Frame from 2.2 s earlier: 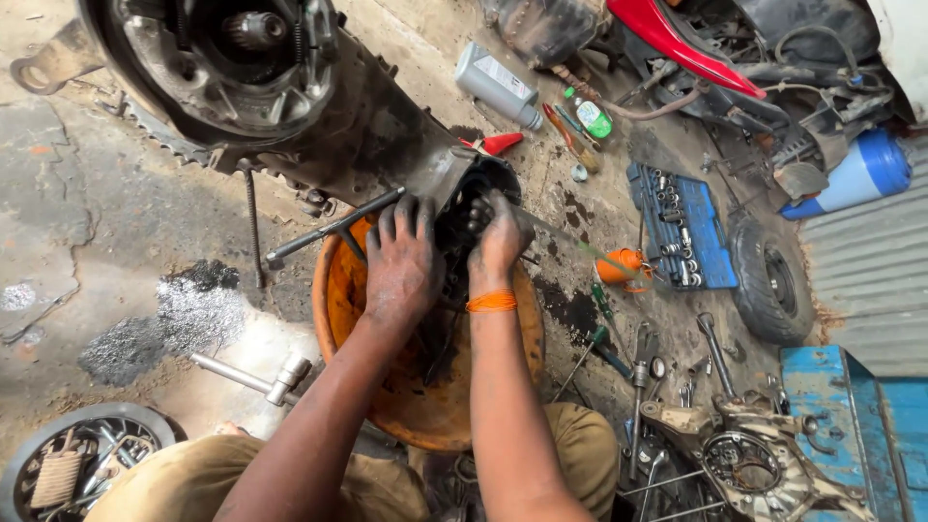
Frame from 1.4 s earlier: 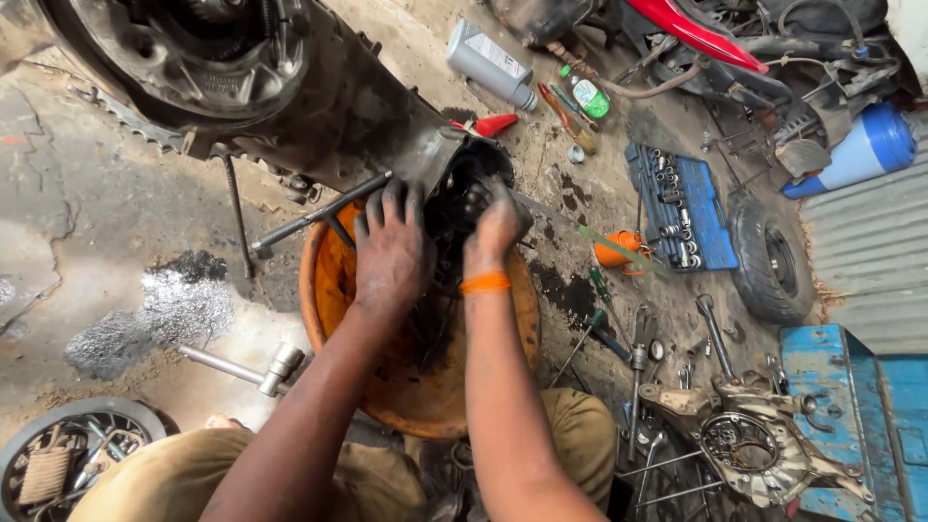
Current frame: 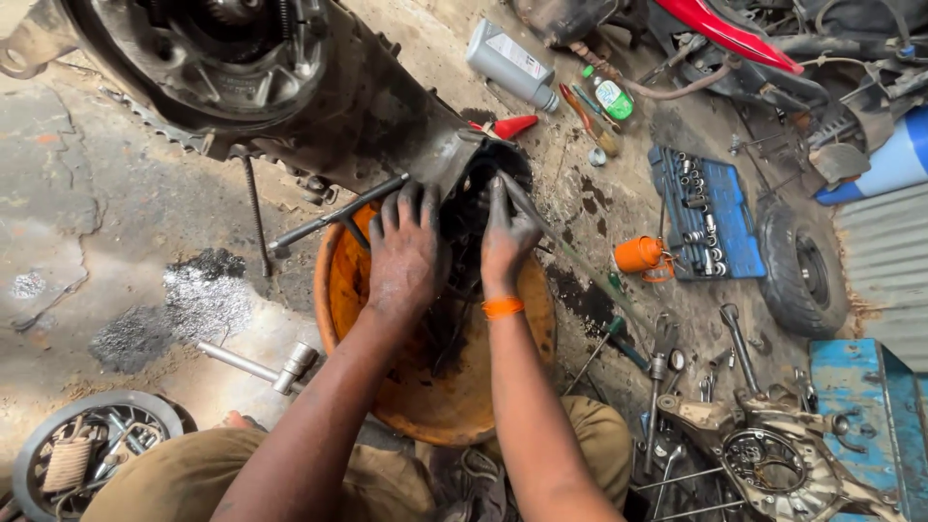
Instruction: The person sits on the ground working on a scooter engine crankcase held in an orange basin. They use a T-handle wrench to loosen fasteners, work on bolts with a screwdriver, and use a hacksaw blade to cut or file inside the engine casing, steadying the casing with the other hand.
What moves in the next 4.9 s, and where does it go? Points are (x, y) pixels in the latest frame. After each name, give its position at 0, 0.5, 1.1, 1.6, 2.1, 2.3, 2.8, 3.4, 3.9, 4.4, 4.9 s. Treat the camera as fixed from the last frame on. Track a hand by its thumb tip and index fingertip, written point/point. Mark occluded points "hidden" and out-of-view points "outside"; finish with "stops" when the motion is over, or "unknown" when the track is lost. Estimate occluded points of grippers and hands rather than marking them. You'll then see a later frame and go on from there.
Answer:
green and silver hacksaw blade: (577, 261) (532, 285) (513, 272) (526, 273) (593, 270) (591, 248) (584, 227) (585, 230) (582, 230) (584, 228) (590, 207)
right hand: (501, 185)/(503, 174) (486, 192)/(487, 181) (481, 192)/(480, 181) (489, 189)/(489, 184) (504, 190)/(502, 190) (506, 180)/(500, 182) (493, 180)/(485, 181) (497, 180)/(487, 180) (499, 179)/(489, 176) (500, 179)/(490, 174) (496, 177)/(484, 179)

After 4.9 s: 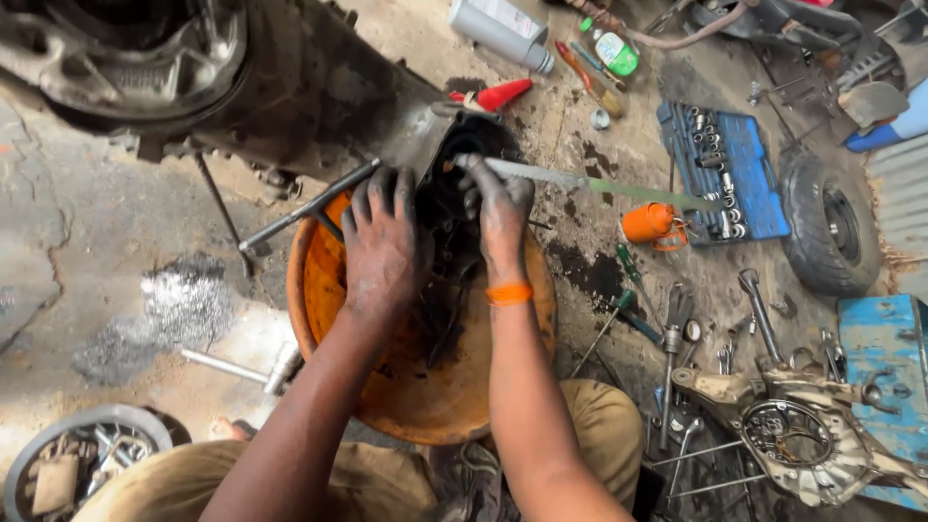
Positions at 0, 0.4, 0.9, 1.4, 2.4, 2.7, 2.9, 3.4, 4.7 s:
green and silver hacksaw blade: (587, 183) (602, 186) (602, 181) (589, 174) (614, 222) (613, 218) (613, 214) (599, 217) (585, 174)
left hand: (423, 237)/(402, 171) (426, 234)/(401, 168) (425, 234)/(402, 168) (427, 235)/(404, 166) (425, 233)/(405, 167) (424, 235)/(402, 169) (427, 236)/(398, 172) (430, 247)/(407, 183) (406, 246)/(391, 186)
right hand: (481, 159)/(470, 162) (487, 155)/(477, 154) (476, 154)/(467, 164) (478, 157)/(468, 162) (491, 156)/(479, 164) (494, 155)/(480, 160) (493, 159)/(482, 169) (483, 173)/(476, 175) (483, 182)/(491, 200)

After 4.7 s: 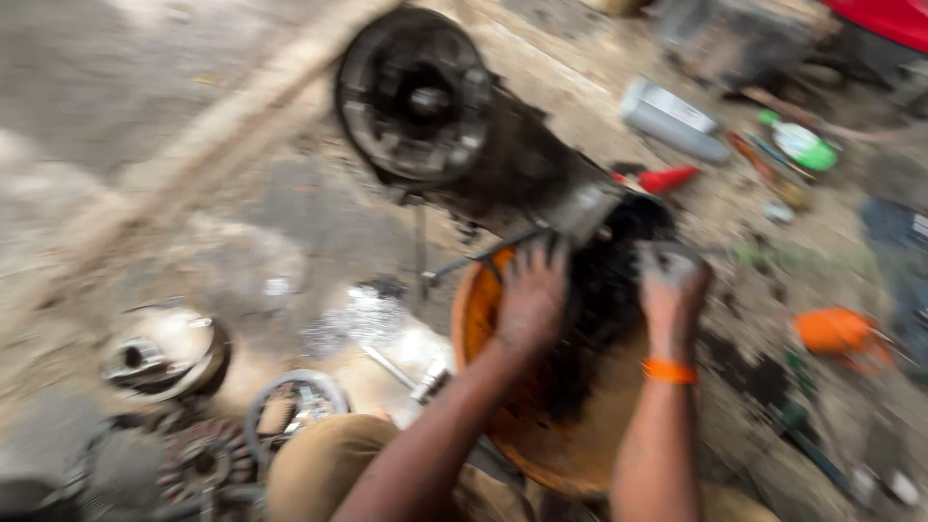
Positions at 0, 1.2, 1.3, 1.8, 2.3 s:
green and silver hacksaw blade: (754, 254) (758, 325) (739, 300) (783, 283) (787, 343)
right hand: (642, 245)/(647, 262) (641, 247)/(646, 240) (641, 250)/(647, 244) (629, 254)/(633, 247) (643, 259)/(647, 248)

